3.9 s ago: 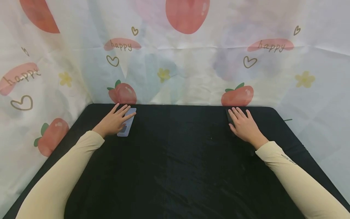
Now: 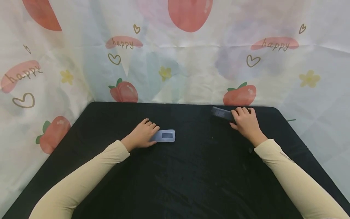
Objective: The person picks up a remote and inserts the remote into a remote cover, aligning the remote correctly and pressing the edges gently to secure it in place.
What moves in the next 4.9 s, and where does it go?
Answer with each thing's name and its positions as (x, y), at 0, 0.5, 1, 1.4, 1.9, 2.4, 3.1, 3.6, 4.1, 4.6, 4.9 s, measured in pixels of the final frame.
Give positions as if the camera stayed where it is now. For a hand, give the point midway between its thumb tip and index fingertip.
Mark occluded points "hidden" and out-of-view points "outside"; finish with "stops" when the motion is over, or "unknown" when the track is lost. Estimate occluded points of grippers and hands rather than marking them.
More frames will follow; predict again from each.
black remote control: (231, 116) (217, 123) (199, 132) (194, 134) (193, 138) (192, 140) (192, 141) (192, 141) (192, 140) (192, 141) (191, 137)
left hand: (163, 136) (166, 136) (168, 138) (169, 139) (170, 139) (174, 135) (177, 135) (176, 134) (177, 133) (179, 133) (181, 136)
right hand: (237, 117) (223, 123) (205, 132) (199, 134) (198, 138) (198, 141) (198, 143) (198, 143) (198, 142) stops

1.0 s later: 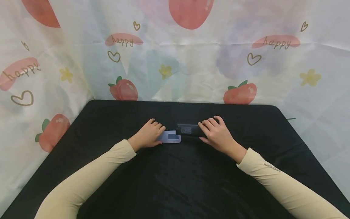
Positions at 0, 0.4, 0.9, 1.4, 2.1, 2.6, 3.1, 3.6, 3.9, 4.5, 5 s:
black remote control: (199, 130) (195, 133) (193, 136) (192, 138) (192, 139) (192, 139) (192, 139) (192, 139) (192, 136) stops
left hand: (168, 136) (169, 137) (170, 137) (174, 133) (177, 133) (176, 132) (177, 131) (179, 131) (181, 135) stops
right hand: (205, 130) (199, 133) (199, 137) (198, 140) (198, 141) (198, 141) (198, 141) (199, 141) (200, 138) stops

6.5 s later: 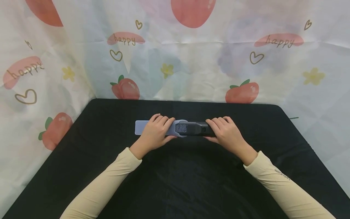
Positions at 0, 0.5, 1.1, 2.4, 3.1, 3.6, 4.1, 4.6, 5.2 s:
translucent pale blue remote cover: (161, 128) (162, 128) (163, 123) (164, 123) (166, 125) (168, 125) (167, 120) (168, 125) (168, 126)
left hand: (181, 128) (183, 128) (183, 123) (184, 122) (184, 126) (186, 124) (181, 119) (185, 125) (185, 126)

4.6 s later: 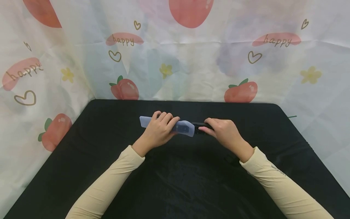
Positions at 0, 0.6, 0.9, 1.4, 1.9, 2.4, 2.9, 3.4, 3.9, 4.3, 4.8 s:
translucent pale blue remote cover: (167, 125) (167, 126) (165, 125) (164, 125) (164, 121) (175, 104) (172, 102) (171, 98) (169, 97) (164, 101) (165, 105)
black remote control: (189, 127) (189, 129) (188, 128) (186, 129) (184, 126) (187, 113) (184, 113) (183, 110) (181, 107) (178, 109) (177, 111)
left hand: (184, 125) (184, 126) (184, 127) (183, 124) (181, 120) (182, 115) (180, 117) (181, 115) (185, 115) (188, 113) (192, 120)
right hand: (209, 127) (207, 131) (206, 132) (204, 132) (200, 131) (205, 123) (200, 123) (197, 121) (199, 116) stops

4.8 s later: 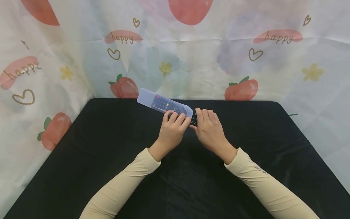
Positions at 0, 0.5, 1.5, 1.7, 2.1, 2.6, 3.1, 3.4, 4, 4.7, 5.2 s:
translucent pale blue remote cover: (165, 104) (167, 113) (165, 130) (164, 130) (163, 129) (172, 104) (175, 98) (175, 101) (174, 101) stops
black remote control: (177, 110) (181, 117) (181, 128) (180, 128) (178, 128) (185, 109) (184, 107) (184, 109) (183, 108) stops
left hand: (192, 119) (189, 124) (193, 123) (193, 123) (191, 123) (183, 117) (183, 112) (185, 115) (185, 115) (186, 116) (182, 111)
right hand: (200, 116) (202, 119) (201, 127) (200, 127) (197, 126) (205, 114) (201, 117) (200, 118) (198, 117) stops

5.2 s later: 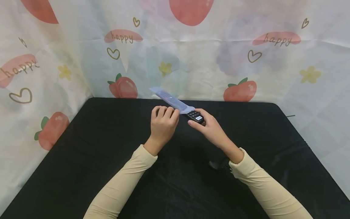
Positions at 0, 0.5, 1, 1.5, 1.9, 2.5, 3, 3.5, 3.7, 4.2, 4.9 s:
translucent pale blue remote cover: (172, 101) (171, 96) (171, 98) (169, 102) (168, 112) (166, 132) (165, 135) (163, 136) (163, 138) (172, 125) (172, 118)
black remote control: (182, 108) (180, 104) (179, 105) (176, 109) (177, 116) (178, 130) (176, 134) (172, 136) (172, 137) (181, 127) (179, 123)
left hand: (182, 111) (181, 112) (182, 116) (184, 121) (182, 121) (191, 125) (193, 130) (196, 130) (197, 132) (187, 124) (197, 130)
right hand: (197, 116) (196, 114) (197, 115) (196, 117) (198, 121) (204, 129) (201, 134) (197, 137) (198, 137) (204, 129) (201, 129)

